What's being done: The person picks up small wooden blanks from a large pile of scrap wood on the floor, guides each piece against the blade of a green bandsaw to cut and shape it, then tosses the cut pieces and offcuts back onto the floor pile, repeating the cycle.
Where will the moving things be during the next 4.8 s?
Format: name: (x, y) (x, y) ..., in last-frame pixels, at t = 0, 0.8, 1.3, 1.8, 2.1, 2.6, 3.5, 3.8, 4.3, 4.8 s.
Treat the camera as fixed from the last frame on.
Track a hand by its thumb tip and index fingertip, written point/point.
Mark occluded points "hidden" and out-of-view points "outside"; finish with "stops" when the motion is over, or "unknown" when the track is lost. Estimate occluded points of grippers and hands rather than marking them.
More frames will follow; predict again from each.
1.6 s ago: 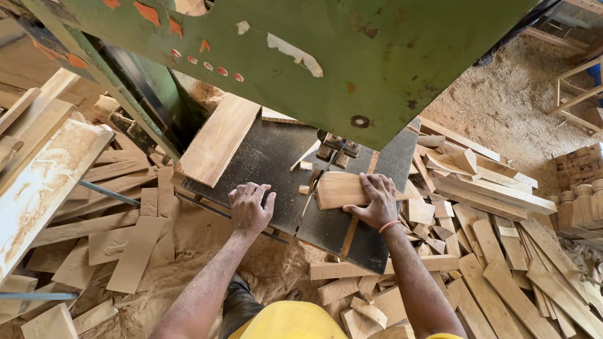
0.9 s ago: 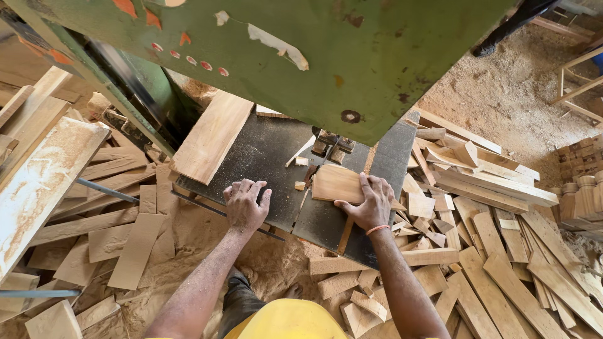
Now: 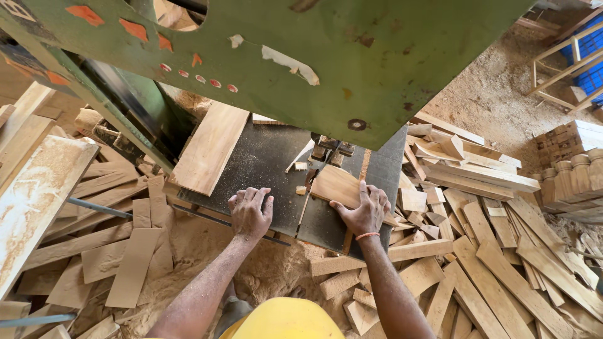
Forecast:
short wooden blank with a rounded end: (343, 188) (343, 192) (339, 195) (336, 194) (348, 184) (347, 199) (342, 202) (340, 203) (337, 206) (335, 206)
left hand: (271, 197)/(267, 189) (275, 201)/(270, 190) (269, 206)/(267, 198) (263, 208)/(261, 197) (266, 204)/(263, 192) (272, 199)/(267, 188) stops
right hand: (330, 205)/(363, 183) (329, 206)/(364, 191) (331, 211)/(363, 194) (334, 217)/(359, 197) (341, 205)/(367, 189) (352, 230)/(366, 199) (347, 232)/(361, 202) (342, 235)/(360, 206) (336, 238)/(357, 212) (327, 237)/(354, 216)

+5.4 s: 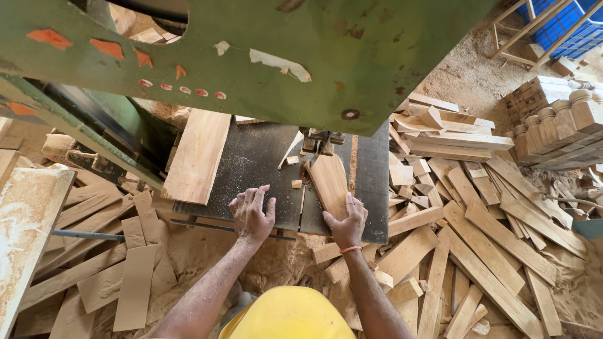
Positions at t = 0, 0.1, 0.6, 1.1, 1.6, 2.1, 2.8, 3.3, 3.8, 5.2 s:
short wooden blank with a rounded end: (332, 188) (332, 186) (329, 194) (326, 193) (325, 192) (324, 192) (324, 188) (324, 185) (323, 181) (318, 181)
right hand: (326, 214)/(350, 193) (325, 212)/(350, 193) (324, 228)/(347, 202) (316, 224)/(342, 202) (312, 220)/(340, 200) (309, 218)/(339, 199) (307, 214)/(338, 196) (306, 209)/(337, 193) (305, 205)/(336, 190) (296, 207)/(332, 192)

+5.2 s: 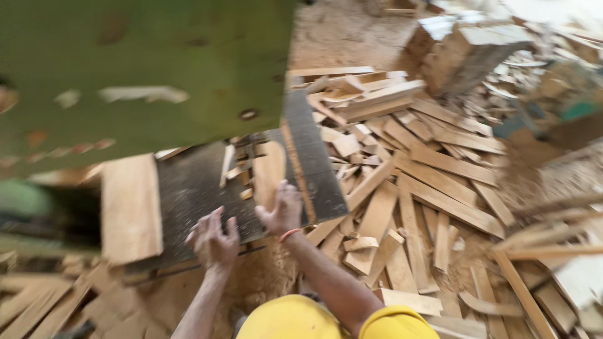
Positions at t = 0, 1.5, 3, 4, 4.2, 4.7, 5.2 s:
short wooden blank with a rounded end: (269, 175) (272, 177) (268, 169) (269, 161) (270, 161) (273, 165) (275, 161)
left hand: (231, 219)/(221, 208) (236, 216)/(224, 206) (237, 217)/(224, 206) (236, 214)/(224, 203) (236, 212)/(224, 202) stops
right hand: (259, 208)/(286, 180) (265, 210)/(289, 182) (259, 193)/(284, 168) (260, 185)/(284, 161) (282, 162)/(295, 148) (264, 154)/(267, 148) (267, 154)/(271, 145)

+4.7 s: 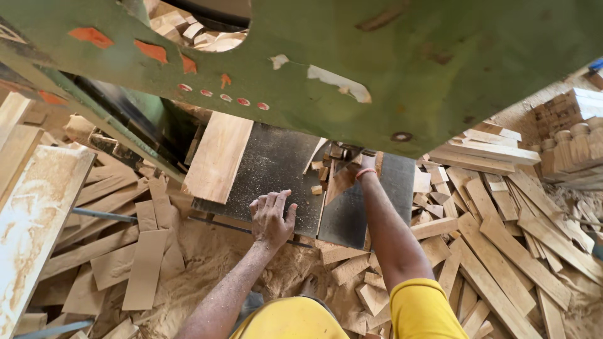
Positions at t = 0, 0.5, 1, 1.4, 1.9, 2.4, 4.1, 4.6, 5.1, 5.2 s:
short wooden blank with a rounded end: (343, 175) (346, 172) (348, 167) (349, 166) (351, 162) hidden outside hidden hidden hidden
right hand: (340, 161)/(345, 157) (342, 161)/(350, 154) (343, 155)/(353, 145) (340, 142)/(352, 129) (337, 128)/(352, 112) (334, 115)/(353, 94) outside outside outside outside

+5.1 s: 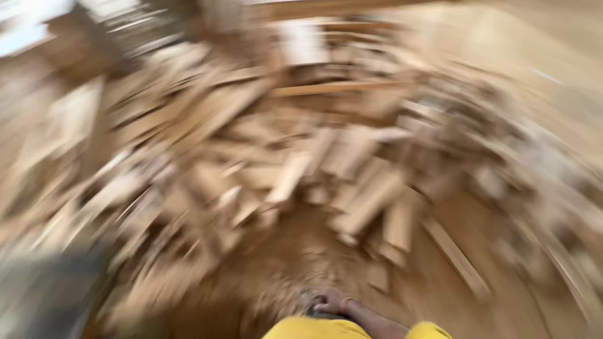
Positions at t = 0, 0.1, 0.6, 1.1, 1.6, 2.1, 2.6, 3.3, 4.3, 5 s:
wide rectangular wooden plank: hidden hidden outside outside outside (116, 289) outside outside stops
right hand: (313, 307)/(311, 295) (305, 291)/(303, 279) (221, 287)/(222, 279) (160, 335)/(152, 327) (130, 296)/(127, 289) (168, 229)/(165, 225) (124, 302)/(99, 269) (88, 312)/(49, 288) (83, 311)/(46, 281) (84, 311)/(46, 282)

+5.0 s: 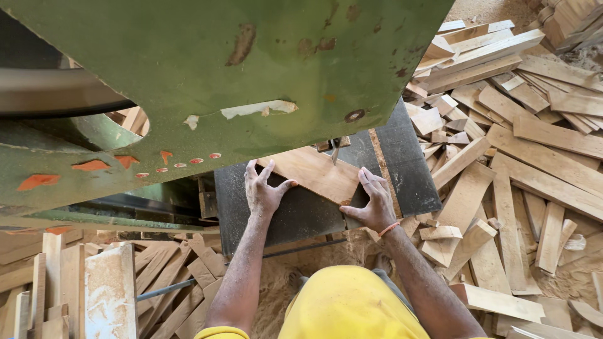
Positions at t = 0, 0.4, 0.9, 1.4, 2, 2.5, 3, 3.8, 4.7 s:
wide rectangular wooden plank: (311, 171) (312, 170) (312, 167) (312, 163) (312, 159) (315, 158) (318, 151) (322, 145) (319, 146)
left hand: (297, 183)/(271, 163) (296, 181)/(271, 160) (296, 178)/(271, 157) (296, 171)/(273, 150) (295, 166)/(273, 148) (296, 161)/(271, 140) (297, 150)/(278, 133) (295, 139)/(284, 121) (323, 158)/(307, 140)
right hand: (343, 210)/(362, 171) (341, 208)/(361, 169) (339, 205)/(361, 166) (337, 201)/(360, 163) (336, 196)/(360, 160) (336, 195)/(361, 161) (333, 189)/(363, 156) (330, 183)/(361, 153) (356, 156)/(356, 143)

